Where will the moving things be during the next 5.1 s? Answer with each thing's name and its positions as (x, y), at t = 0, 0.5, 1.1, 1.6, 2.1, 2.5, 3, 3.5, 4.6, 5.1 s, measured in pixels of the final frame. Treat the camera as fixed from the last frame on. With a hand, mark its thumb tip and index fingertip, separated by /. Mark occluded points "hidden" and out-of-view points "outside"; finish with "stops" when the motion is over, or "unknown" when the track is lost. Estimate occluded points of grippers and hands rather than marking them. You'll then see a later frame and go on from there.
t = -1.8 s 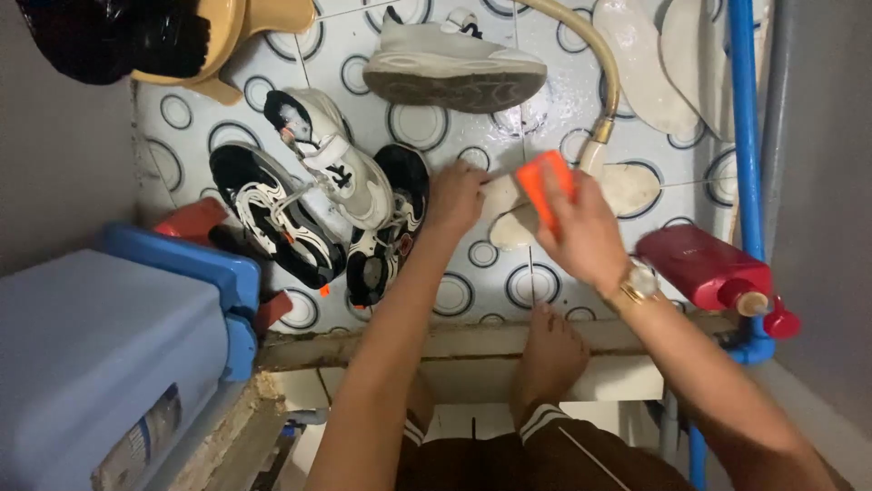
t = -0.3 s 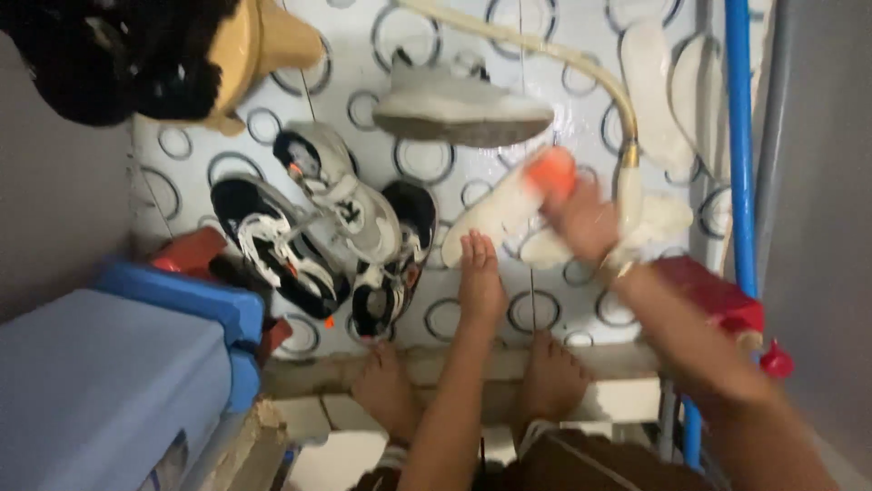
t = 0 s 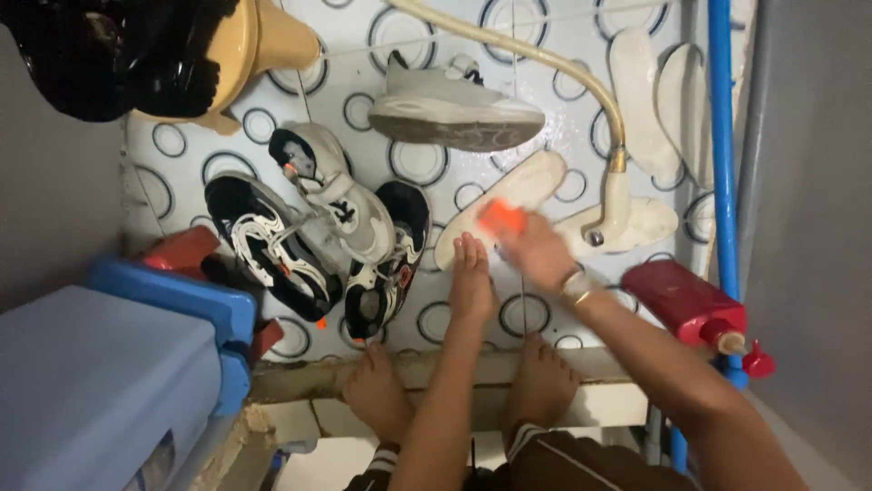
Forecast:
orange scrub brush: (501, 218) (534, 158) (476, 232) (521, 197) (538, 210) (543, 268) (514, 271) (533, 189) (565, 166) (563, 152)
cream insole: (499, 205) (489, 216) (498, 210) (495, 214) (502, 232) (547, 191) (542, 177) (508, 197) (538, 213) (516, 205)
left hand: (485, 275)/(477, 235) (478, 276)/(476, 236) (483, 261)/(474, 237) (475, 280)/(474, 242) (492, 258)/(478, 230) (537, 213)/(540, 182) (480, 213)/(444, 207) (473, 210)/(449, 216) (473, 322)/(486, 284) (461, 305)/(466, 277)
right hand: (490, 225)/(510, 218) (525, 195)/(525, 151) (478, 261)/(468, 231) (516, 216)/(537, 197) (531, 238)/(532, 204) (525, 293)/(540, 237) (509, 302)/(517, 256) (538, 219)/(530, 191) (542, 179)/(572, 190) (553, 178)/(546, 150)

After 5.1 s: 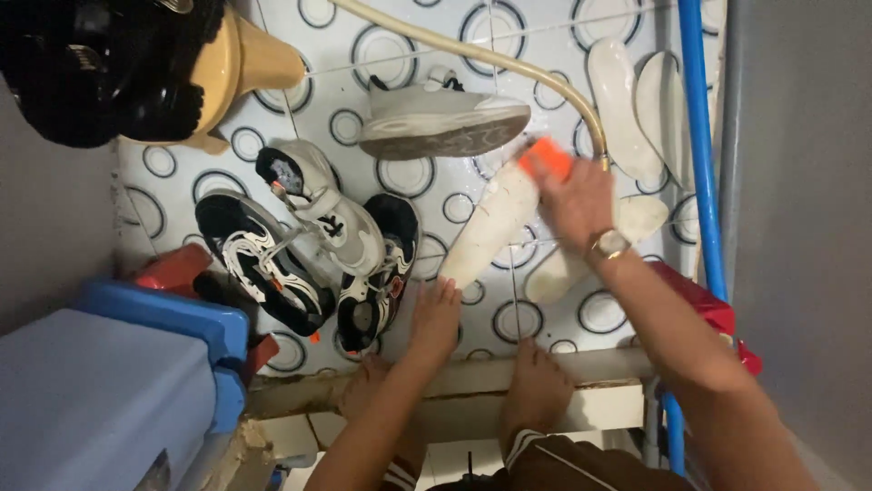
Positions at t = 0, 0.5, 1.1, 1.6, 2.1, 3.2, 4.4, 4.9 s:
orange scrub brush: (545, 161) (561, 116) (498, 197) (579, 153) (576, 217) (485, 228) (468, 250) (478, 243)
cream insole: (493, 218) (492, 213) (486, 224) (497, 207) (560, 200) stops
cream insole: (579, 259) (579, 259) (579, 259) (579, 259) (600, 286) (524, 215) (512, 217) (518, 225)
left hand: (456, 315)/(459, 287) (459, 317)/(461, 284) (456, 316)/(461, 287) (467, 304)/(459, 277) (544, 285)/(537, 279) (457, 266)/(451, 261) stops
right hand: (536, 187)/(528, 160) (566, 135)/(550, 105) (483, 203)/(489, 198) (571, 184)/(573, 135) (569, 246)/(567, 216) (493, 251)/(500, 225) (463, 260)/(479, 253) (468, 255)/(483, 251)

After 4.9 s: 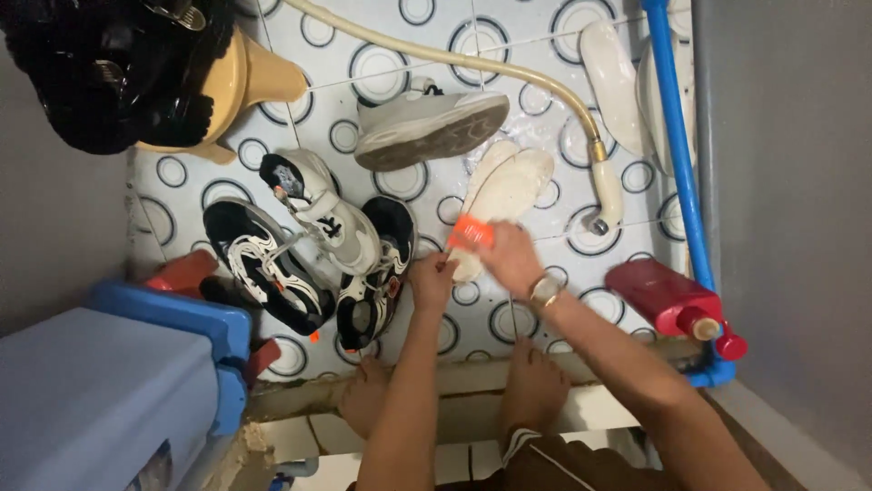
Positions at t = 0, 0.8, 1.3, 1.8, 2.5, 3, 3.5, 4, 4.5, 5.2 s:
orange scrub brush: (471, 233) (582, 185) (526, 221) (536, 185) (474, 235) (493, 218) (474, 232) (478, 233) (480, 225) (617, 116)
cream insole: (504, 202) (538, 219) (528, 182) (517, 219) (493, 210) (480, 229) (492, 213) (497, 212) stops
left hand: (455, 261)/(446, 257) (532, 135)/(576, 94) (511, 245)/(511, 250) (472, 259)/(477, 269) (442, 262)/(439, 264) (443, 267)/(444, 270) (443, 267)/(442, 270) (447, 272)/(450, 280) (450, 263)/(456, 270) (430, 258)/(415, 269)
right hand: (461, 244)/(477, 243) (577, 206)/(585, 166) (511, 241)/(538, 196) (527, 207)/(527, 173) (476, 262)/(461, 231) (488, 236)/(505, 217) (477, 252)/(457, 226) (485, 254)/(465, 226) (484, 249)/(468, 213) (609, 126)/(624, 100)

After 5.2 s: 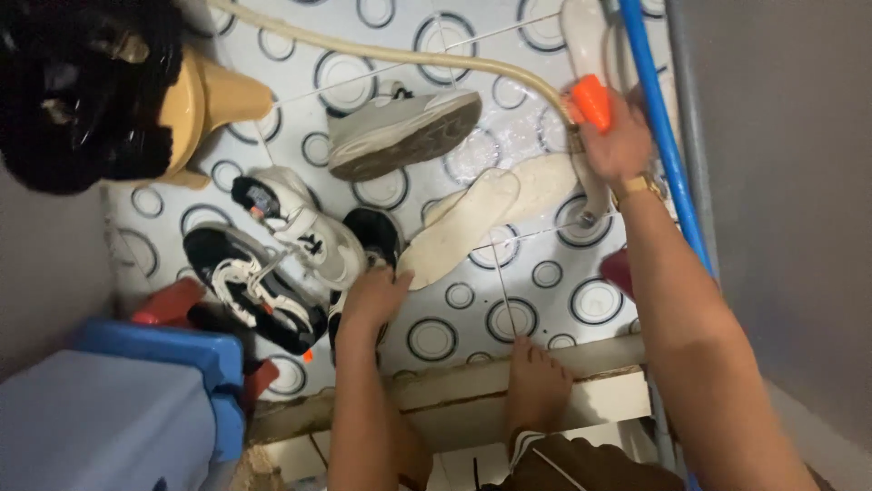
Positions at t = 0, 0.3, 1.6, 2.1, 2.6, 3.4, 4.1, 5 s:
orange scrub brush: (590, 104) (575, 117) (489, 209) (447, 246) (462, 245) (469, 255) (537, 198) (542, 206)
cream insole: (459, 228) (452, 192) stops
white insole: (623, 65) (610, 70) (472, 234) (489, 208) (500, 228) (502, 220) (487, 232) (484, 229)
left hand: (410, 270)/(398, 281) (424, 250)/(400, 228) (447, 263)/(441, 237) (447, 264)/(438, 246) (444, 266)/(438, 243) (463, 266)/(462, 252) (446, 274)/(435, 255) (434, 270)/(424, 250)
right hand: (582, 115)/(597, 86) (569, 148)/(600, 99) (490, 243)/(482, 201) (448, 282)/(433, 241) (446, 266)/(465, 235) (475, 283)/(461, 247) (536, 226)/(531, 185) (538, 233)/(537, 194)

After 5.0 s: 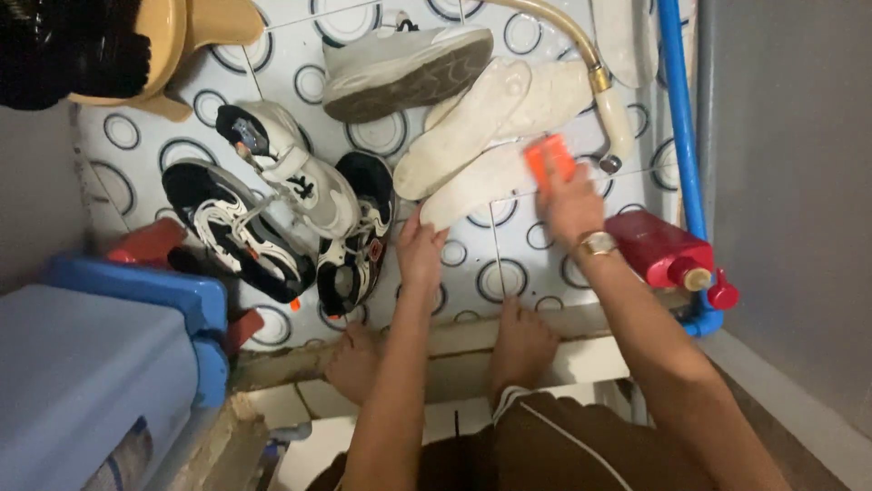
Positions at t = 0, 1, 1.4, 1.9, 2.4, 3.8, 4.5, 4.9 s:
orange scrub brush: (549, 161) (555, 145) (545, 172) (559, 176) (504, 204) (532, 153) (500, 192) (454, 223)
white insole: (488, 181) (493, 191) (491, 200) (489, 176) (483, 179) (488, 197) (471, 218) (487, 191)
left hand: (433, 222)/(424, 201) (444, 233)/(436, 216) (437, 230)/(433, 211) (464, 188)/(443, 161) (453, 219)/(438, 215) (453, 232)/(450, 233) (439, 239)/(435, 241) (439, 236)/(439, 234)
right hand: (542, 189)/(545, 148) (545, 176)/(553, 127) (535, 201)/(544, 176) (544, 199)/(572, 149) (496, 229)/(506, 184) (529, 185)/(524, 135) (489, 213)/(505, 186) (490, 213)/(510, 184)

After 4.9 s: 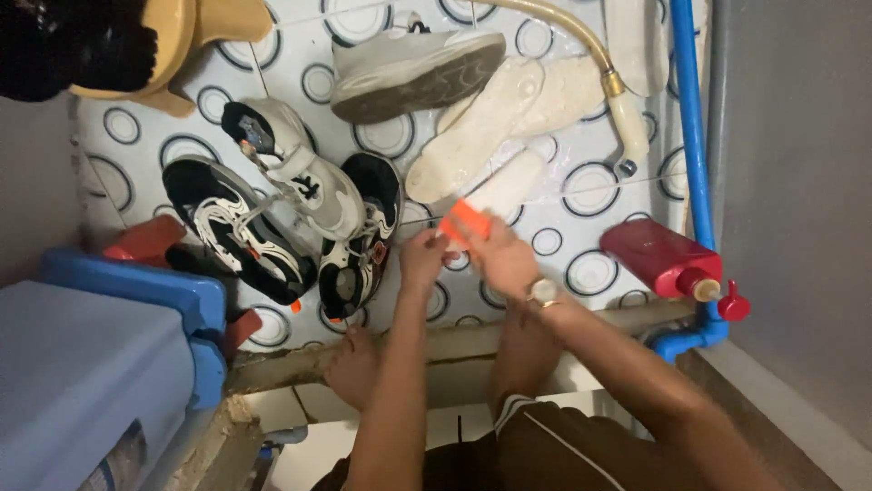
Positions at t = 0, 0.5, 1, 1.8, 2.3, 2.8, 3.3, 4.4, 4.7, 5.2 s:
orange scrub brush: (466, 224) (466, 228) (473, 226) (545, 147) (539, 157) (503, 191) (473, 216) (631, 46) (532, 204) (531, 189)
white insole: (500, 192) (509, 187) (516, 184) (502, 198) (494, 201) (509, 185) (517, 173) (452, 164) stops
white insole: (629, 41) (629, 41) (629, 41) (629, 41) (629, 41) (629, 41) (629, 41) (650, 24) (479, 119) (482, 199)
left hand: (449, 235)/(449, 234) (454, 235)/(456, 230) (450, 234)/(454, 230) (456, 232)/(454, 229) (452, 235)/(453, 234) (456, 231)/(458, 230) (460, 220)/(468, 222) (367, 171)/(355, 151) (417, 146)/(398, 135) (477, 224)/(462, 210)
right hand: (503, 215)/(524, 185) (473, 256)/(458, 221) (497, 211)/(522, 199) (537, 178)/(541, 132) (533, 195)/(528, 150) (505, 218)/(505, 189) (474, 246)/(471, 217) (614, 66)/(631, 48) (532, 231)/(535, 188) (524, 209)/(546, 163)

